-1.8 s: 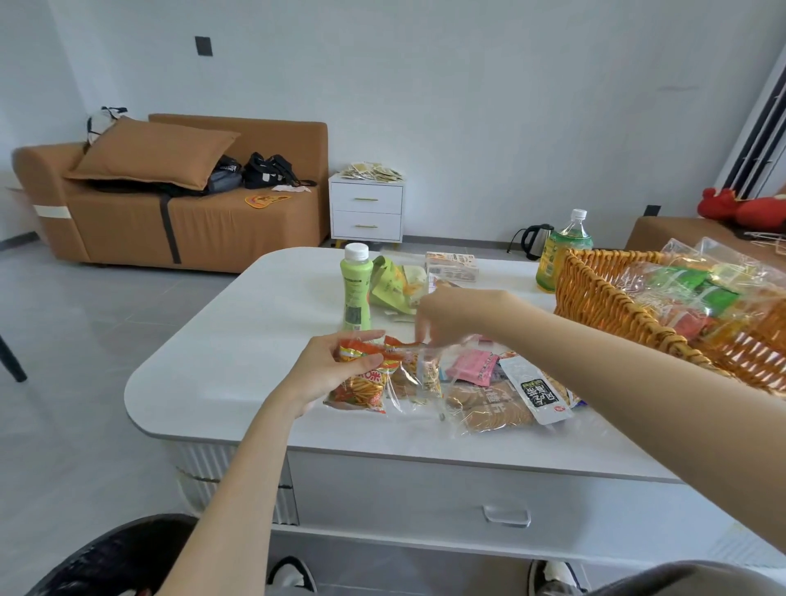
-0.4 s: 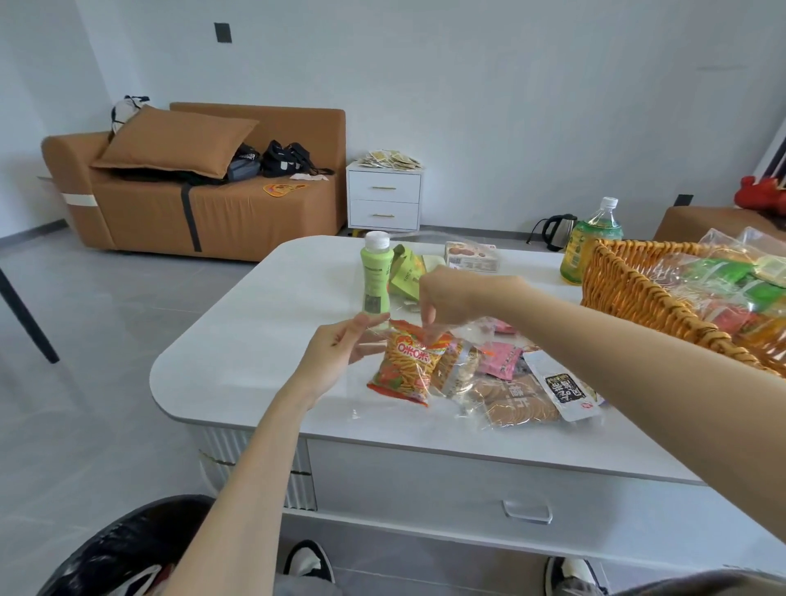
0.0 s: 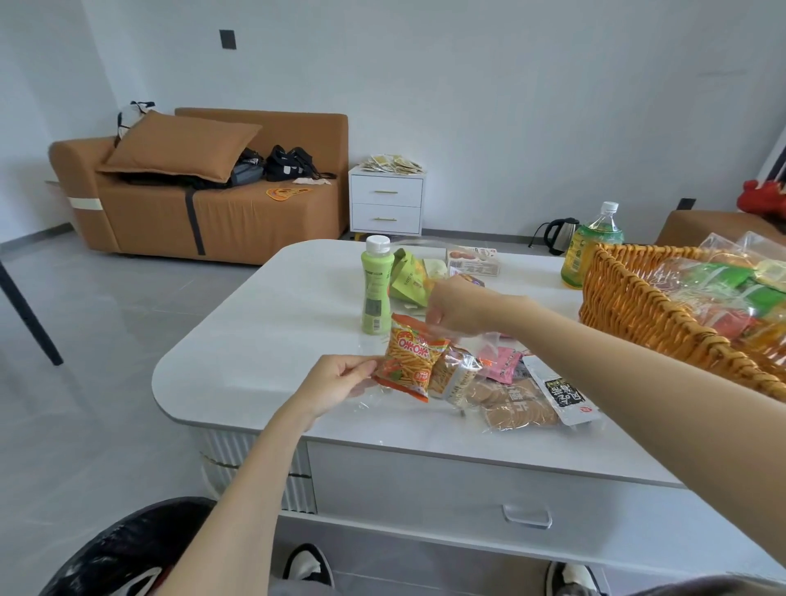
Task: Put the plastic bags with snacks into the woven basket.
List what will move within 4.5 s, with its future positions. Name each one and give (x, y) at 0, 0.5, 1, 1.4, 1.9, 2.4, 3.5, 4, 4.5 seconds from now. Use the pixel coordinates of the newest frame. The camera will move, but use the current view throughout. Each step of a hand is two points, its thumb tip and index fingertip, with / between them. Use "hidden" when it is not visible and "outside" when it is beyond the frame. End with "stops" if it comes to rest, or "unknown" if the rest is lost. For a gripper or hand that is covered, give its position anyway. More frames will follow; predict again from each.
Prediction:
clear plastic bag with snacks: (415, 369) (420, 383) (421, 386) (422, 373) (431, 372) (438, 372) (422, 384) (417, 380) (425, 392)
orange OmOm snack packet: (411, 358) (409, 382) (413, 389) (404, 388) stops
purple-edged snack packet: hidden hidden hidden hidden (590, 375) (600, 320) (421, 330) (418, 304) (409, 339)
left hand: (376, 364)/(387, 358) (376, 354)/(388, 352) (368, 355)/(380, 353) (365, 334)/(382, 337) (382, 319)/(392, 322) (392, 312)/(401, 313) (377, 321)/(387, 317) (376, 311)/(384, 311) (381, 316)/(398, 318)
right hand: (435, 320)/(452, 329) (428, 374)/(424, 357) (419, 370)/(426, 354) (504, 298)/(493, 292) (598, 379)/(607, 366) (589, 341)/(616, 311) (429, 340)/(446, 317) (434, 309)/(423, 282) (433, 351)/(420, 327)

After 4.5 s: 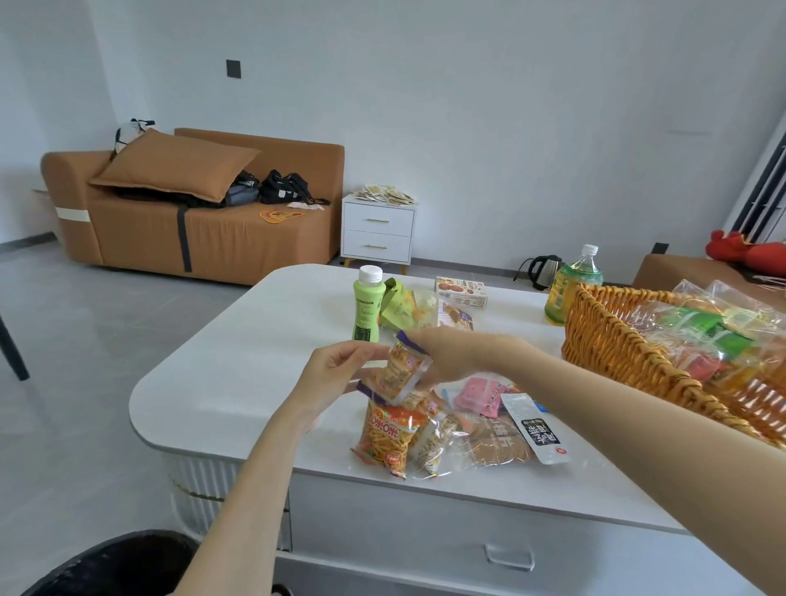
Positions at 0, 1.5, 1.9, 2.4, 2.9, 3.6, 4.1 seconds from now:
clear plastic bag with snacks: (411, 424) (392, 414) (385, 411) (385, 402) (394, 390) (401, 380) (410, 395)
orange OmOm snack packet: (388, 435) (380, 430) (368, 427) (365, 421) (379, 419) (392, 406) (401, 423)
purple-edged snack packet: (398, 370) (361, 389) (355, 388) (356, 379) (359, 387) (353, 400) (364, 403)
left hand: (371, 346)/(388, 348) (365, 344)/(384, 348) (356, 339)/(372, 341) (345, 330)/(360, 334) (355, 332)/(357, 341) (373, 339)/(365, 349) (399, 365)/(394, 364)
right hand: (421, 383)/(409, 358) (389, 387)/(366, 367) (381, 376)/(368, 373) (396, 338)/(393, 354) (415, 346)/(429, 345) (439, 373)/(450, 389) (444, 367)/(437, 374)

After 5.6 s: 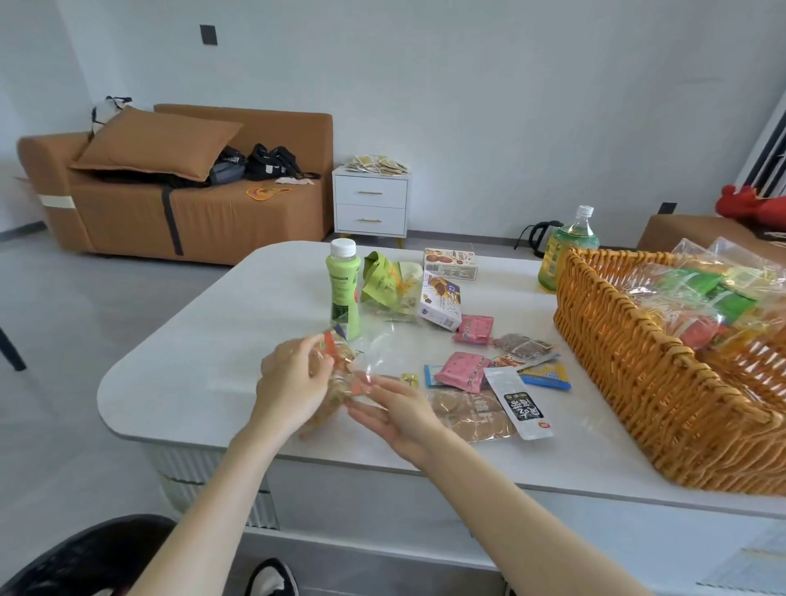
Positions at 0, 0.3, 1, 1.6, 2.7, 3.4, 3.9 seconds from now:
clear plastic bag with snacks: (338, 375) (333, 367) (303, 364) stops
orange OmOm snack packet: (322, 362) (303, 352) (290, 342) stops
pink snack packet: (463, 371) (463, 371) (463, 371) (464, 364) (476, 333) (498, 340) (502, 363)
pink snack packet: (474, 329) (474, 329) (474, 329) (474, 329) (474, 317) (511, 333) (535, 338)
small olive-yellow snack packet: (409, 381) (409, 381) (409, 381) (419, 382) (415, 361) (431, 382) (450, 382)
clear pack of round biscuits: (473, 415) (473, 415) (492, 416) (538, 423) stops
white sachet with black label: (518, 402) (518, 402) (567, 406) (615, 436) stops
left hand: (324, 355)/(320, 332) (329, 391)/(334, 348) (416, 380)/(428, 351) (384, 392)/(403, 365) (412, 391)/(404, 369) (425, 399)/(412, 374) (444, 401)/(419, 369)
right hand: (363, 392)/(357, 380) (416, 381)/(396, 373) (486, 440)/(475, 393) (479, 392)/(455, 352) (452, 334)/(490, 304) (504, 329)/(491, 322) (508, 357)/(503, 360)

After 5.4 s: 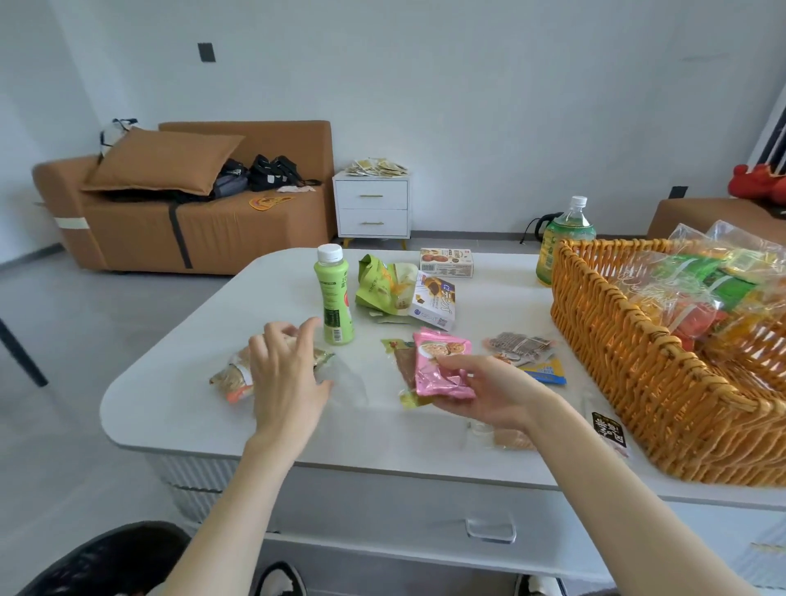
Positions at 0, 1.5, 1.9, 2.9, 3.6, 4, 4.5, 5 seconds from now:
clear plastic bag with snacks: (276, 375) (337, 396) (344, 398) (354, 400) (368, 408) (348, 405) (319, 391) (319, 391)
orange OmOm snack packet: hidden (330, 376) (330, 377) (333, 375) (355, 370) (307, 365) stops
purple-edged snack packet: hidden (363, 378) (367, 373) (377, 362) hidden hidden hidden (352, 355)
pink snack packet: (442, 367) (417, 391) (402, 400) (365, 391) stops
pink snack packet: (445, 345) (435, 363) (408, 375) hidden hidden hidden hidden hidden
small olive-yellow snack packet: (407, 371) (391, 397) (370, 407) hidden (395, 388) stops
clear pack of round biscuits: (510, 435) (510, 435) (510, 435) (510, 435) (510, 435) (511, 419) stops
light blue snack bar packet: (453, 366) (453, 366) (453, 366) (453, 366) (453, 366) (453, 366) (453, 366) (477, 371)
left hand: (328, 383)/(316, 326) (296, 354)/(291, 342) (308, 361)/(292, 352) (316, 361)/(300, 351) (338, 353)/(330, 328) (429, 403)/(411, 346) (406, 379)/(405, 333) (435, 379)/(452, 343)
right hand: (432, 365)/(430, 364) (415, 390)/(414, 387) (411, 396)/(400, 396) (398, 398)/(419, 348) (438, 385)/(440, 383) (503, 447)/(520, 391) (504, 363)/(504, 343) (514, 360)/(496, 350)

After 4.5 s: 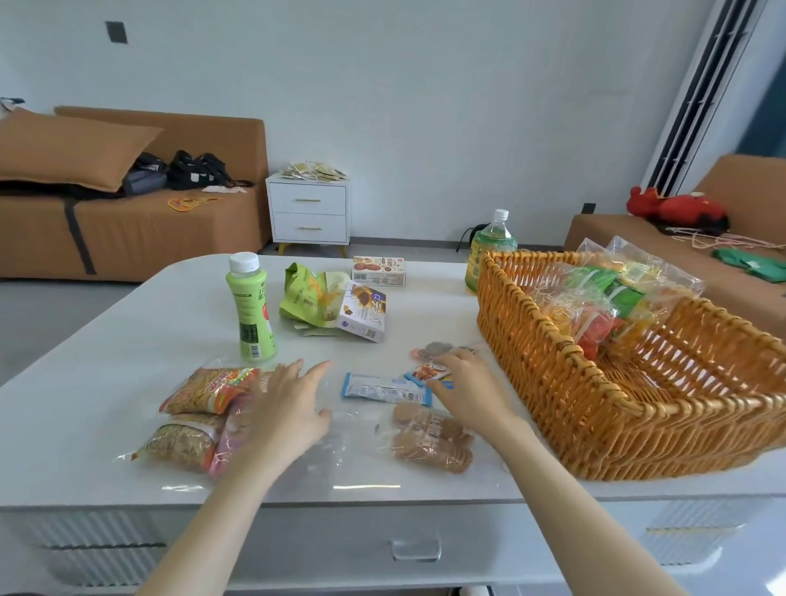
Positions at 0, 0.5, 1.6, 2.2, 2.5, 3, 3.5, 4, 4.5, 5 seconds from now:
clear pack of round biscuits: (432, 437) (432, 437) (432, 437) (432, 437) (432, 437) (432, 437) (432, 437) (445, 457) (397, 422) (420, 415)
light blue snack bar packet: (386, 390) (402, 389) (357, 375) (363, 346) (365, 337) (363, 344) (353, 370) stops
blue snack packet with red picture: (426, 374) (425, 372) (375, 373) (381, 363) (384, 358) (380, 364) (386, 370) stops
clear packet of dark snacks with orange corners: (436, 353) (436, 353) (436, 353) (436, 352) (432, 348) (443, 315) (437, 427) (429, 435) (391, 393) (413, 390)
left hand: (328, 398)/(327, 348) (361, 394)/(380, 356) (373, 378)/(375, 380) (370, 374)/(369, 348) (383, 370)/(385, 338) (377, 372)/(377, 345) (399, 480)/(378, 403) (382, 419)/(400, 386) (319, 405)/(277, 381) (305, 419)/(287, 381)
right hand: (429, 375)/(430, 354) (441, 370)/(425, 361) (400, 384)/(383, 375) (437, 367)/(445, 341) (438, 360)/(445, 343) (464, 304)/(458, 300) (438, 410)/(460, 421) (413, 428)/(458, 435) (386, 389)/(384, 403) (402, 383)/(405, 394)

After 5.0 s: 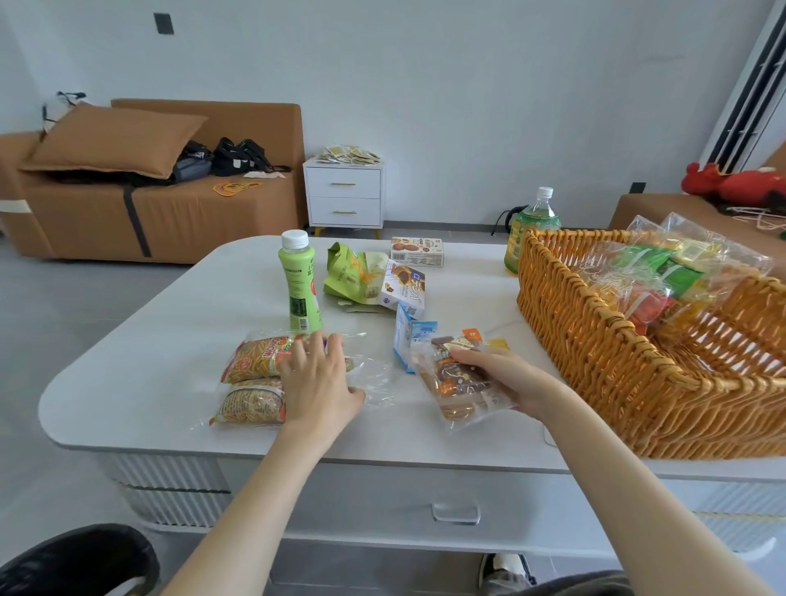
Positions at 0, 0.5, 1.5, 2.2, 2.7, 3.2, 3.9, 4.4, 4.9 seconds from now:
clear pack of round biscuits: (462, 387) (490, 415) (483, 417) (491, 414) (446, 378) (448, 373) (449, 370) (451, 395) (451, 395)
white sachet with black label: (562, 426) (562, 426) (562, 426) (562, 426) (562, 426) (562, 426) (463, 403) (487, 330) (422, 382)
clear packet of dark snacks with orange corners: (454, 364) (478, 388) (483, 386) (471, 377) (429, 351) (430, 348) (428, 348) hidden hidden
yellow and blue snack packet: (496, 347) (496, 347) hidden (534, 362) (521, 383) (505, 406) (501, 393) (534, 333) (417, 354)
left hand: (353, 386)/(336, 350) (342, 367)/(349, 339) (372, 363)/(369, 323) (526, 450)/(510, 405) (426, 398)/(450, 361) (460, 420)/(467, 382) (482, 425)/(474, 377) (463, 351)/(452, 333) (389, 345)/(397, 349)
right hand: (446, 355)/(447, 366) (462, 377)/(487, 359) (487, 334)/(488, 326) (551, 374)/(543, 374) (511, 368)/(516, 388) (503, 400)/(518, 404) (485, 394)/(500, 385) (514, 332)/(535, 315) (412, 349)/(421, 319)

